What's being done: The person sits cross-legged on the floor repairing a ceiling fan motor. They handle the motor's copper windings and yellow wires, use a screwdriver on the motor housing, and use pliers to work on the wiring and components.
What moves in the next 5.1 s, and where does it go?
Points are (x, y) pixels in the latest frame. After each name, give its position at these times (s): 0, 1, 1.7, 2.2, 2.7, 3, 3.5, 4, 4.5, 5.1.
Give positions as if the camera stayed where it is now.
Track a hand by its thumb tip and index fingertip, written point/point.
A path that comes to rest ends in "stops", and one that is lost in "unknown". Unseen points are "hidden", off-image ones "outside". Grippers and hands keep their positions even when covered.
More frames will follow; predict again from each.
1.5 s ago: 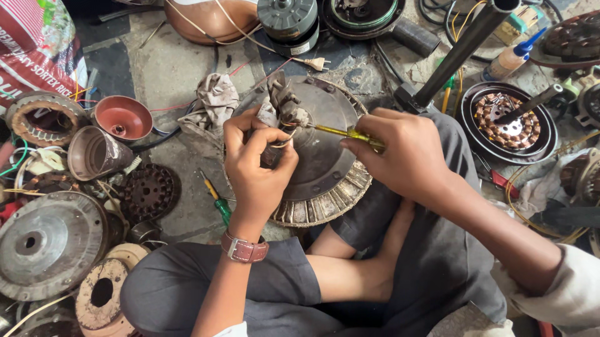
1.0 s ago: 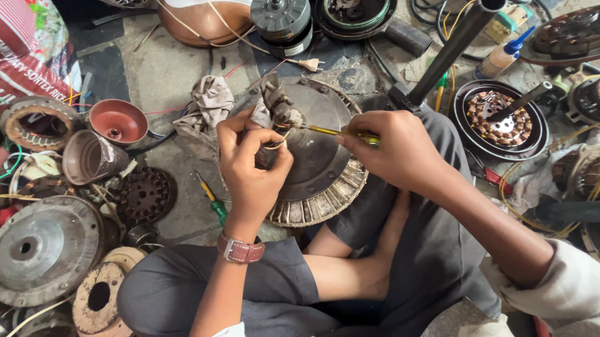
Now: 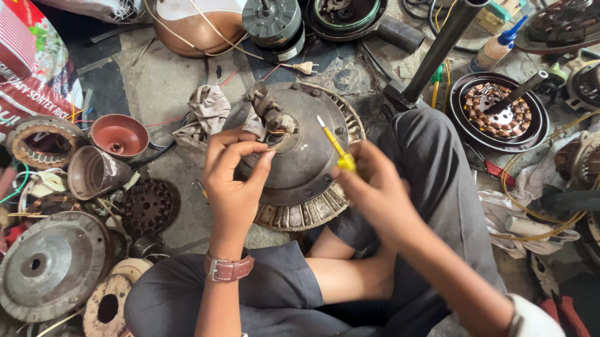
yellow tester screwdriver: (339, 153) (309, 144) (303, 151) (309, 149) (320, 147) (319, 142) (321, 147) (325, 150) (318, 152) (313, 140)
grey ceiling fan motor with cream ribbed rim: (294, 156) (286, 156) (282, 159) (282, 159) (282, 156) (285, 157) (288, 158) (293, 150) stops
left hand: (270, 153)/(262, 146) (259, 149)/(256, 146) (262, 147)/(258, 142) (264, 146)/(259, 140) (269, 151)/(262, 145) (271, 154)/(265, 149) (276, 157)/(258, 142) (295, 158)/(262, 135) (286, 161)/(258, 139) (246, 149)/(237, 127)
right hand: (331, 169)/(338, 164) (283, 153)/(288, 154) (289, 158)/(292, 153) (291, 158)/(294, 150) (298, 154)/(300, 150) (300, 155)/(300, 156) (309, 157)/(301, 168) (338, 160)/(334, 157) (329, 160)/(322, 155) (324, 139)/(334, 158)

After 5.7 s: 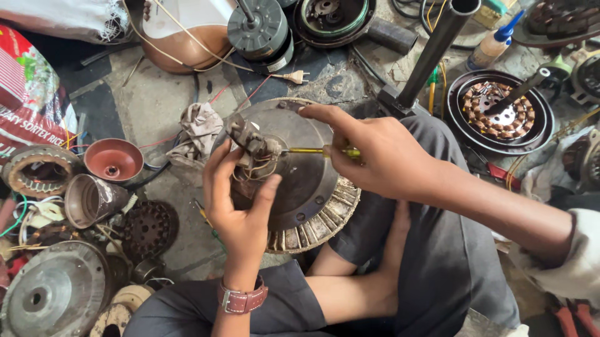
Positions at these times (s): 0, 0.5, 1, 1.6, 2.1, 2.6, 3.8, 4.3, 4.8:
yellow tester screwdriver: (324, 151) (326, 149) (335, 146) (305, 138) (312, 164) (384, 166) (501, 229) stops
pair of yellow test wires: (440, 51) (440, 51) (440, 51) (440, 51) (440, 51) (440, 51) (440, 51) (440, 51) (454, 14)
left hand: (272, 174)/(241, 151) (283, 178)/(242, 151) (285, 178)/(244, 150) (293, 193)/(242, 149) (297, 196)/(241, 146) (289, 187)/(244, 155) (257, 196)/(253, 196) unknown
right hand: (332, 158)/(306, 107) (332, 160)/(327, 112) (347, 154)/(355, 126) (308, 134)/(324, 108) (297, 119)/(302, 104) (412, 150)/(419, 139) (484, 240)/(494, 227) (490, 230)/(498, 213) (422, 55)/(432, 52)

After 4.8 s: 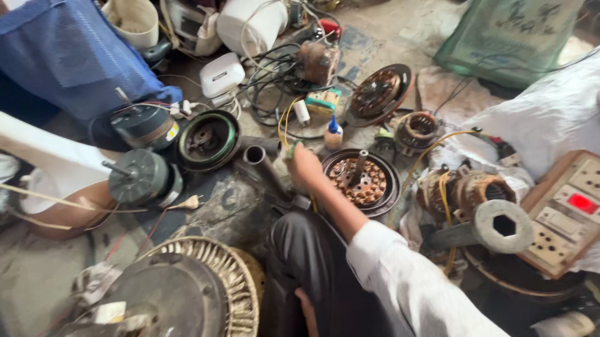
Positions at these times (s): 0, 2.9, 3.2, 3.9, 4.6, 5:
pair of yellow test wires: (285, 131) outside outside outside (275, 334) (276, 336)
left hand: (250, 318)/(229, 310) (241, 330)/(249, 327) (275, 336)/(269, 326) outside/(258, 334) outside/(247, 328) outside/(249, 331)
right hand: (287, 156)/(294, 150) (584, 181)/outside (402, 288)/(416, 265) (273, 303)/(257, 295) (260, 290)/(240, 284) (257, 294)/(237, 289)

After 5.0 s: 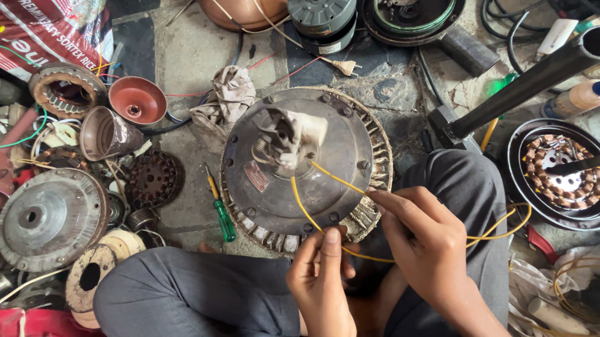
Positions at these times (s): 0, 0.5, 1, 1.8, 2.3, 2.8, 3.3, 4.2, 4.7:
pair of yellow test wires: (382, 259) (385, 265) (393, 260) (398, 212) (396, 253) (410, 249) (412, 235) stops
left hand: (334, 233)/(343, 229) (329, 252)/(340, 245) (340, 235)/(346, 225) (320, 212)/(319, 202) (320, 221)/(338, 205) (334, 232)/(340, 223) (335, 219)/(344, 217) (334, 213)/(346, 211) (328, 216)/(340, 210)
right hand: (386, 210)/(376, 192) (398, 217)/(394, 199) (414, 215)/(413, 202) (418, 215)/(420, 202) (395, 178)/(383, 162) (389, 144)/(379, 125) (383, 143)/(373, 127) (384, 140)/(372, 125) (385, 139)/(373, 121)

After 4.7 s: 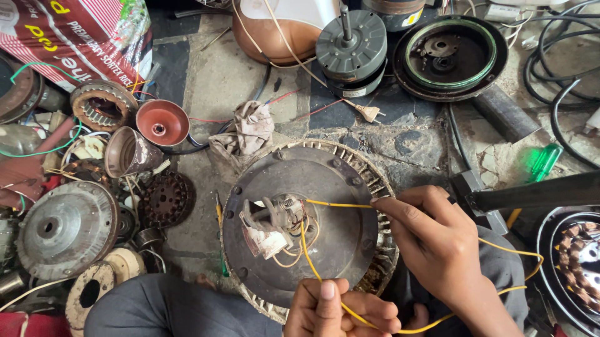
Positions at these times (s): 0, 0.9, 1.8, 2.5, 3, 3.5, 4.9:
pair of yellow test wires: (414, 330) (451, 325) (416, 336) outside (427, 189) stops
left hand: (323, 284)/(338, 276) (363, 307)/(366, 313) (387, 272)/(430, 310) outside (360, 336)/(375, 336) (257, 299)/(267, 297) (274, 247)/(258, 234)
right hand: (393, 216)/(381, 199) (419, 196)/(412, 177) unknown

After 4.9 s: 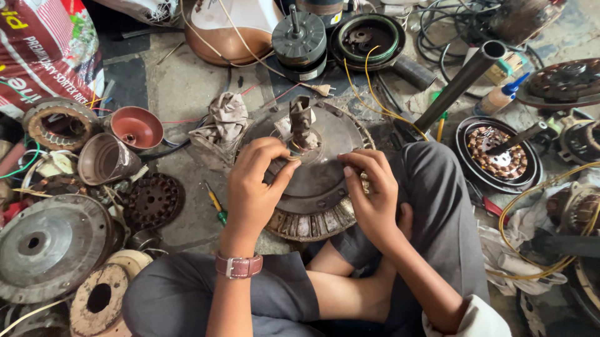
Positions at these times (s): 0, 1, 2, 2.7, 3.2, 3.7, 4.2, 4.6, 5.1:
grey ceiling fan motor with cream ribbed rim: (306, 167) (305, 167) (302, 170) (298, 173) (302, 173) (317, 173) (312, 174) stops
small red-handled wire cutter: (489, 205) (489, 205) (489, 205) (489, 205) (489, 205) (488, 225) (487, 246) (483, 266) (530, 236)
left hand: (298, 162)/(286, 151) (298, 163)/(299, 152) (303, 159)/(305, 145) (300, 153)/(301, 142) (289, 167)/(288, 159) (298, 164)/(294, 153) (302, 163)/(303, 151) (305, 155)/(300, 147) (297, 160)/(298, 147)
right hand: (349, 169)/(345, 158) (330, 175)/(321, 146) (322, 158)/(325, 149) (318, 154)/(318, 142) (351, 160)/(355, 152) (485, 210)/(491, 206) (480, 234)/(491, 233) (477, 239)/(483, 240) (510, 236)/(539, 221)

